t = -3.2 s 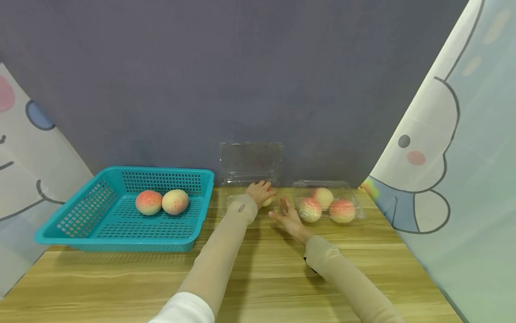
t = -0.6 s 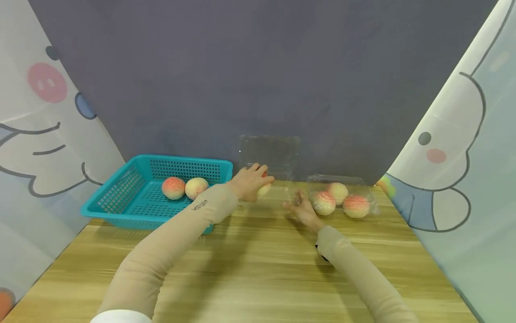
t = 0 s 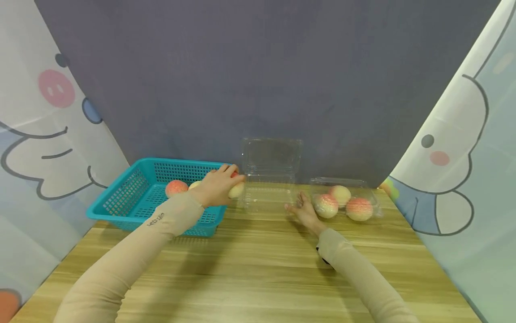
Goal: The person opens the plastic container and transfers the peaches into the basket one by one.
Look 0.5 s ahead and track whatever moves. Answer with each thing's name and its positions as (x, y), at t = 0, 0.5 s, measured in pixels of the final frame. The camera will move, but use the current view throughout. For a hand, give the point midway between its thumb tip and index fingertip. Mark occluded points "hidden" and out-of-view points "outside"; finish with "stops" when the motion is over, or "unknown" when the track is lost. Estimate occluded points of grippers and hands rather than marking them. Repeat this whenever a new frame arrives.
pale peach with dark stem dimple: (235, 188) (209, 192)
left hand: (237, 193) (211, 199)

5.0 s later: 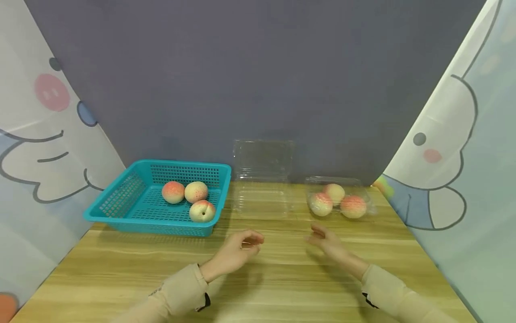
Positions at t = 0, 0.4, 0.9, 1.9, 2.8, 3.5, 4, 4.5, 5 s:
clear plastic container with three peaches: (339, 197) (339, 197) (339, 197) (338, 198) (341, 215) (335, 237) (320, 246) (289, 248) (269, 243)
left hand: (262, 246) (299, 227) (308, 214) (315, 206) (318, 226) (309, 251) (286, 264) (250, 269) (229, 263)
right hand: (311, 234) (345, 228) (386, 203) (377, 208) (383, 228) (383, 256) (368, 264) (334, 261) (310, 256)

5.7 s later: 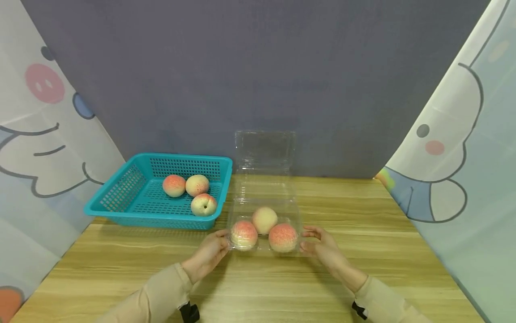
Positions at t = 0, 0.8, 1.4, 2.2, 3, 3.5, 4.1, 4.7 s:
left hand: (225, 243) (225, 246) (247, 257) (280, 236) (293, 238) (295, 239) stops

